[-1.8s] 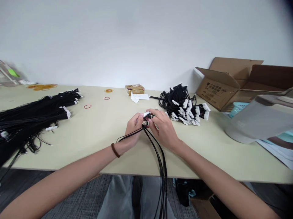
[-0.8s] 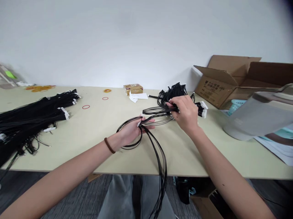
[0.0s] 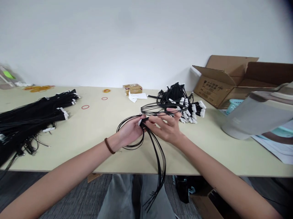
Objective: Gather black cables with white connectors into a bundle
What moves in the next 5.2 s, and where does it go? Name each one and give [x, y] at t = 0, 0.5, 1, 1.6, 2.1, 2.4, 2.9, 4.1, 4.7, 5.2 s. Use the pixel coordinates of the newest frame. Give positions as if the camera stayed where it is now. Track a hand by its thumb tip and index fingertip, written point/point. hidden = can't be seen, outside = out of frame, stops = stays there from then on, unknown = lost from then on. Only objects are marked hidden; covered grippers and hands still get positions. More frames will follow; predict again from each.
black cable bundle with white connectors: [144, 123] [143, 123] [138, 122] [136, 122] [137, 122] [137, 122] [139, 123] [141, 124] stops
left hand: [144, 116]/[148, 116] [145, 116]/[149, 117] [138, 114]/[139, 115] [134, 113]/[137, 116] [135, 113]/[139, 115] [136, 113]/[140, 116] [137, 113]/[142, 117] [144, 118]/[144, 121] stops
right hand: [149, 124]/[145, 126] [149, 123]/[144, 126] [159, 113]/[154, 112] [151, 117]/[150, 118] [147, 121]/[150, 124] [147, 121]/[151, 125] [147, 120]/[150, 124] [167, 111]/[159, 111] [150, 128]/[145, 130] [148, 128]/[144, 130]

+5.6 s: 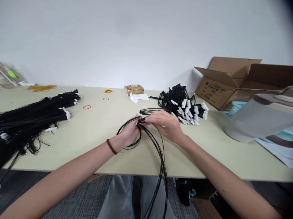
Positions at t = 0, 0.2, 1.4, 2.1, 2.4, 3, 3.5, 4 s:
left hand: [142, 116]/[143, 118] [136, 113]/[139, 117] [132, 112]/[137, 114] [132, 112]/[136, 114] [132, 111]/[137, 114] [131, 111]/[136, 114] [133, 111]/[137, 114] [144, 115]/[144, 123]
right hand: [153, 123]/[146, 122] [165, 108]/[160, 110] [149, 126]/[149, 127] [150, 126]/[151, 127] [150, 125]/[150, 126] [151, 123]/[151, 127] [151, 121]/[151, 127] [149, 122]/[149, 124]

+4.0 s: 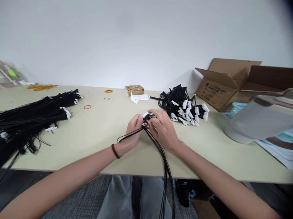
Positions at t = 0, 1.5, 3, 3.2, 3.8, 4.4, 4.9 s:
black cable bundle with white connectors: [145, 125] [144, 124] [137, 123] stops
left hand: [145, 115]/[145, 123] [145, 117]/[147, 118] [137, 116]/[136, 117] [136, 115]/[138, 117] [136, 113]/[141, 116] stops
right hand: [150, 123]/[150, 125] [159, 121]/[154, 123] [178, 103]/[172, 106] [186, 100]/[180, 100] [151, 124]/[151, 126] stops

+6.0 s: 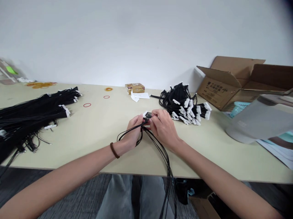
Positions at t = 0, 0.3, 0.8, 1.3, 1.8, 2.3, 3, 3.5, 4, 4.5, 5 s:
left hand: [145, 115]/[147, 120] [145, 116]/[147, 121] [146, 116]/[147, 119] [144, 117]/[146, 118] [146, 119]/[146, 121] [141, 115]/[143, 118] [138, 113]/[143, 115] stops
right hand: [152, 120]/[150, 122] [151, 121]/[150, 124] [166, 111]/[162, 108] [159, 117]/[154, 115] [151, 128]/[146, 131] [178, 102]/[171, 105] [151, 123]/[154, 127] [151, 123]/[154, 128] [150, 123]/[152, 128] stops

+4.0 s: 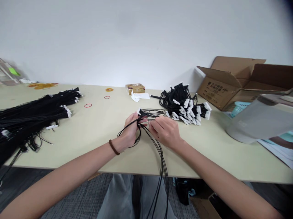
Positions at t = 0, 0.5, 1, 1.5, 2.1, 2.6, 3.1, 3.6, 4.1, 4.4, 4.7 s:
black cable bundle with white connectors: [140, 122] [139, 122] [139, 122] [140, 122] [143, 124] [142, 123] [142, 123] [146, 123] stops
left hand: [138, 112]/[143, 115] [138, 112]/[142, 116] [138, 111]/[142, 116] [139, 112]/[144, 115] [144, 113]/[144, 121] [144, 115]/[146, 118] [145, 116]/[147, 118] [147, 117]/[151, 117] [149, 117]/[153, 116] stops
right hand: [151, 123]/[153, 128] [150, 123]/[151, 127] [150, 121]/[152, 127] [153, 119]/[153, 126] [150, 122]/[151, 127] [164, 112]/[162, 110] [166, 112]/[164, 110] [153, 126]/[150, 127] stops

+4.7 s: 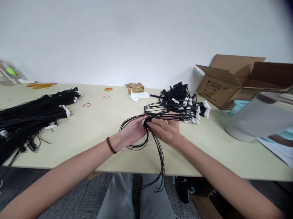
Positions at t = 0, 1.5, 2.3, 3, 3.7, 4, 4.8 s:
black cable bundle with white connectors: [146, 123] [144, 121] [136, 120] [139, 122] [142, 123] stops
left hand: [148, 116]/[152, 114] [146, 115]/[148, 113] [134, 112]/[137, 113] [138, 112]/[142, 115] [142, 113]/[145, 119] [144, 114]/[145, 120] [145, 119]/[145, 119]
right hand: [151, 125]/[147, 125] [151, 122]/[146, 122] [165, 111]/[162, 109] [148, 122]/[149, 123] [148, 121]/[150, 124] [149, 122]/[151, 125] [148, 128]/[145, 129]

